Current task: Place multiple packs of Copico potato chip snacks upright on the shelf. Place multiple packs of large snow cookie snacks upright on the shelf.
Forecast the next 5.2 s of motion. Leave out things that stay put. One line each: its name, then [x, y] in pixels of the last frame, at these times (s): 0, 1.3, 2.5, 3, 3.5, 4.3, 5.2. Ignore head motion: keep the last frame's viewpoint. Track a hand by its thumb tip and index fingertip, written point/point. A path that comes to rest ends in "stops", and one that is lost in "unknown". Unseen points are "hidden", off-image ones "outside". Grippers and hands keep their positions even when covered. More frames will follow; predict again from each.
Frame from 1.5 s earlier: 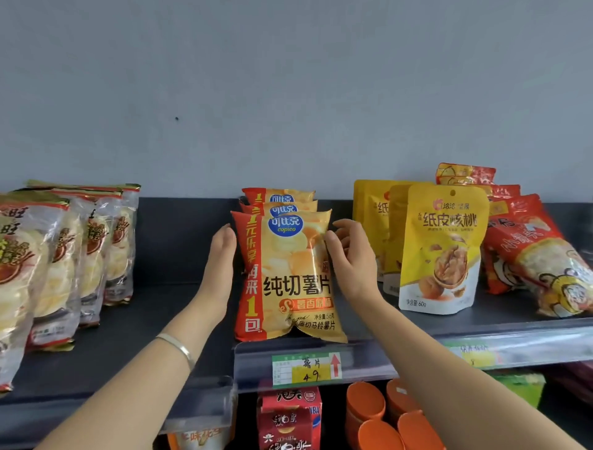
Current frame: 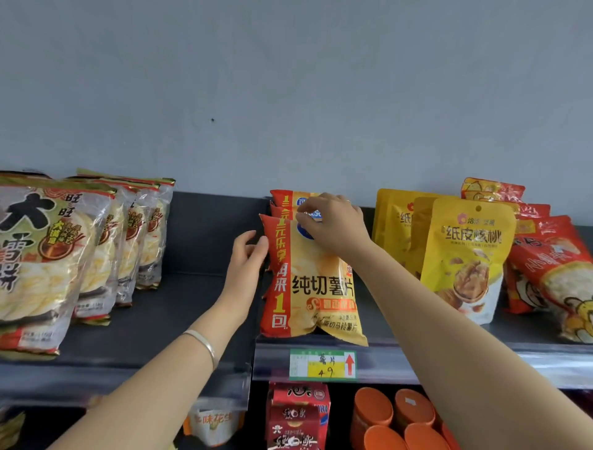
clear large snow cookie pack: [37, 264] outside [28, 267] [89, 272] [96, 279] [111, 279] [117, 274]
left hand: [265, 236]/[261, 229] outside/[9, 284] [1, 230]/[7, 230] [40, 234]/[59, 230] [54, 196]/[58, 195] [85, 196]/[114, 217] [51, 220]/[96, 243]
right hand: [297, 211]/[298, 208] [41, 283]/[48, 270] [48, 240]/[98, 233] [131, 242]/[160, 236] [85, 197]/[113, 183] [78, 203]/[120, 187] [113, 227]/[187, 235]

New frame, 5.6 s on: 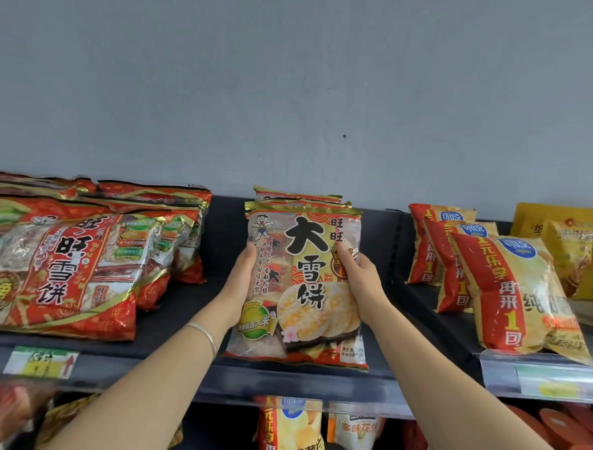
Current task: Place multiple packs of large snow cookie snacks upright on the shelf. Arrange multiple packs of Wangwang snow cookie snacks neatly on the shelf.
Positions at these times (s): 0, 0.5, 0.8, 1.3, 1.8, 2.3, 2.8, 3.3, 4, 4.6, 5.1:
clear large snow cookie pack: [300, 286] [301, 281] [305, 279] [338, 277] stops
red Wangwang snow cookie pack: [67, 269] [67, 269] [67, 269] [65, 272] [78, 269] [89, 272] [100, 276] [124, 278] [129, 279] [135, 272] [135, 272]
red Wangwang snow cookie pack: hidden hidden hidden [137, 205] [137, 205] [137, 205] [143, 207] [166, 213] [133, 207] [150, 208] [161, 212]
left hand: [256, 235]/[266, 247] [264, 252]/[251, 242] [245, 265]/[237, 243] [85, 268]/[73, 238] [42, 265]/[12, 242] [46, 266]/[5, 249] [66, 268]/[27, 241] [92, 268]/[48, 243] [93, 229]/[81, 211] [103, 187]/[121, 204] [122, 198]/[122, 198]
right hand: [333, 243]/[334, 253] [342, 249]/[364, 230] [281, 260]/[281, 238] [126, 261]/[151, 238] [110, 268]/[160, 252] [159, 253]/[178, 252] [171, 270]/[171, 271] [208, 259]/[204, 268] [165, 222]/[180, 207] [158, 184]/[162, 178] [175, 183]/[166, 185]

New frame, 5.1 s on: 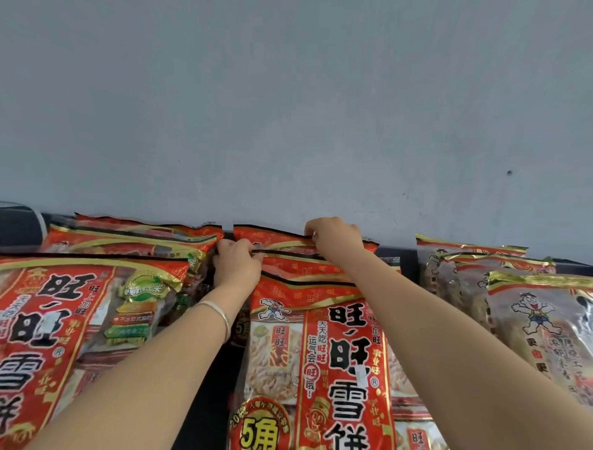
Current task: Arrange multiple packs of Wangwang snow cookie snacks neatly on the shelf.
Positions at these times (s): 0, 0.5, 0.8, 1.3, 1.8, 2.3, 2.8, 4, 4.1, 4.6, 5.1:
red Wangwang snow cookie pack: [338, 371] [338, 371] [338, 371] [339, 385] [341, 383] [356, 364] stops
red Wangwang snow cookie pack: [46, 343] [46, 343] [46, 343] [46, 343] [46, 343] [53, 349] [100, 339] [146, 365] [145, 365] [153, 366] [167, 361]
red Wangwang snow cookie pack: [301, 266] [313, 266] [310, 266] [326, 265] stops
red Wangwang snow cookie pack: [295, 240] [318, 246] [320, 244] [334, 244] stops
red Wangwang snow cookie pack: [130, 244] [130, 244] [130, 244] [130, 244] [130, 244] [130, 244] [130, 244] [120, 244] [122, 246] [128, 246] [152, 251]
left hand: [258, 251]/[251, 249] [262, 248]/[259, 245] [258, 239]/[262, 246] [281, 292]/[278, 289] [301, 397]/[251, 339] [135, 375]/[127, 323] [18, 319]/outside [64, 231]/[84, 243] [71, 234]/[93, 249] [59, 221]/[99, 242] [104, 231]/[120, 246]
right hand: [325, 232]/[307, 232] [347, 241]/[332, 239] [327, 236]/[319, 224] [329, 287]/[329, 267] [336, 354]/[339, 304] [189, 371]/[197, 316] [68, 297]/[84, 251] [126, 240]/[146, 232] [133, 241]/[146, 237] [129, 224]/[147, 213] [148, 231]/[161, 238]

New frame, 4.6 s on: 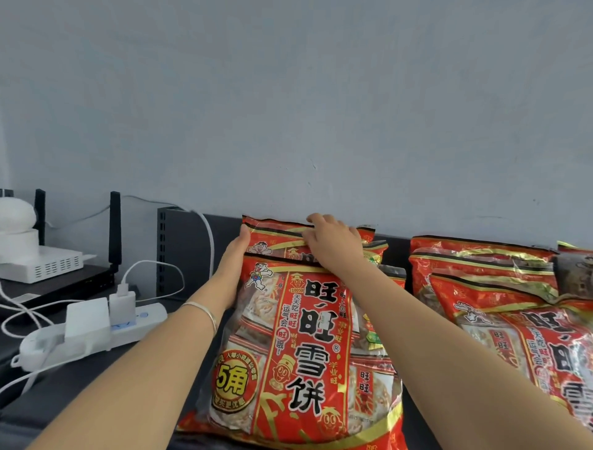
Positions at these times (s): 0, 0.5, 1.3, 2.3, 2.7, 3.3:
red Wangwang snow cookie pack: [537, 357] [537, 357] [537, 357] [537, 357] [532, 371] [518, 365]
red Wangwang snow cookie pack: [308, 354] [315, 352] [310, 353] [296, 337] [291, 334] [290, 336]
red Wangwang snow cookie pack: [296, 247] [306, 251] [318, 253] stops
left hand: [252, 225]/[271, 243] [278, 234]/[283, 247] [302, 275]/[289, 248] [401, 391]/[375, 325] [391, 442]/[395, 375] [440, 433]/[423, 370]
right hand: [305, 228]/[309, 217] [309, 234]/[312, 239] [307, 257]/[311, 251] [393, 401]/[383, 340] [492, 423]/[485, 368] [513, 443]/[499, 384]

